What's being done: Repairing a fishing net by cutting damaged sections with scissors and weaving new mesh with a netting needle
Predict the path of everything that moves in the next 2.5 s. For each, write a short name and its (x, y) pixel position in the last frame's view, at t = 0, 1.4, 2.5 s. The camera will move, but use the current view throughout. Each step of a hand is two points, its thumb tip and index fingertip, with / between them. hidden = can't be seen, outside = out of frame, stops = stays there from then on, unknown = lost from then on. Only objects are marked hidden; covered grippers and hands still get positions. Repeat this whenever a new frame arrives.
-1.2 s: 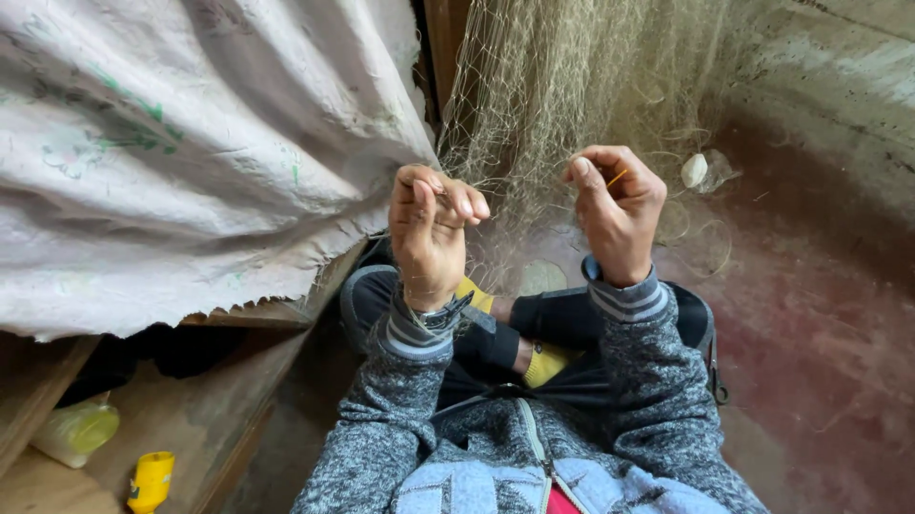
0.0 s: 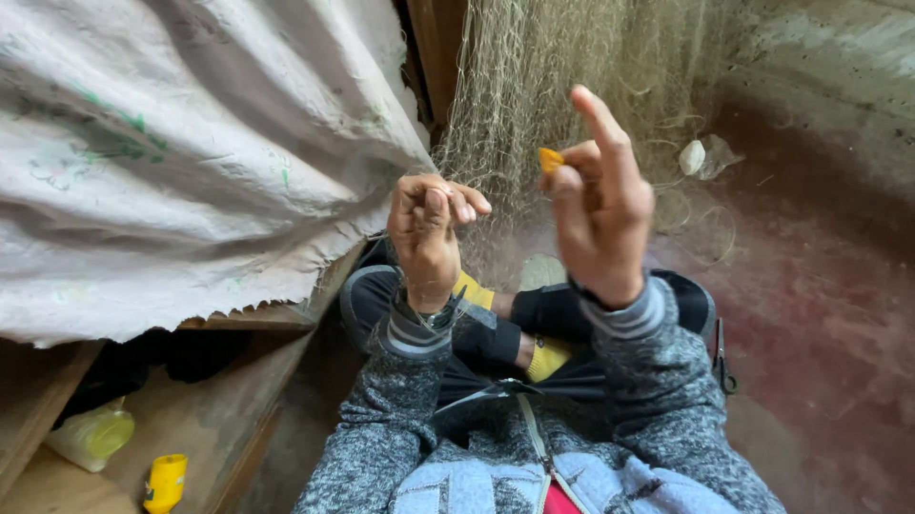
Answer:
orange netting needle: (552, 161) (470, 277) (459, 269)
fishing net: (550, 100) (567, 105) (572, 117)
left hand: (432, 193)/(449, 200) (430, 196)/(467, 195) (465, 215)/(466, 228)
right hand: (565, 162)/(571, 110) (424, 329)/(403, 339) (423, 350)/(396, 325)

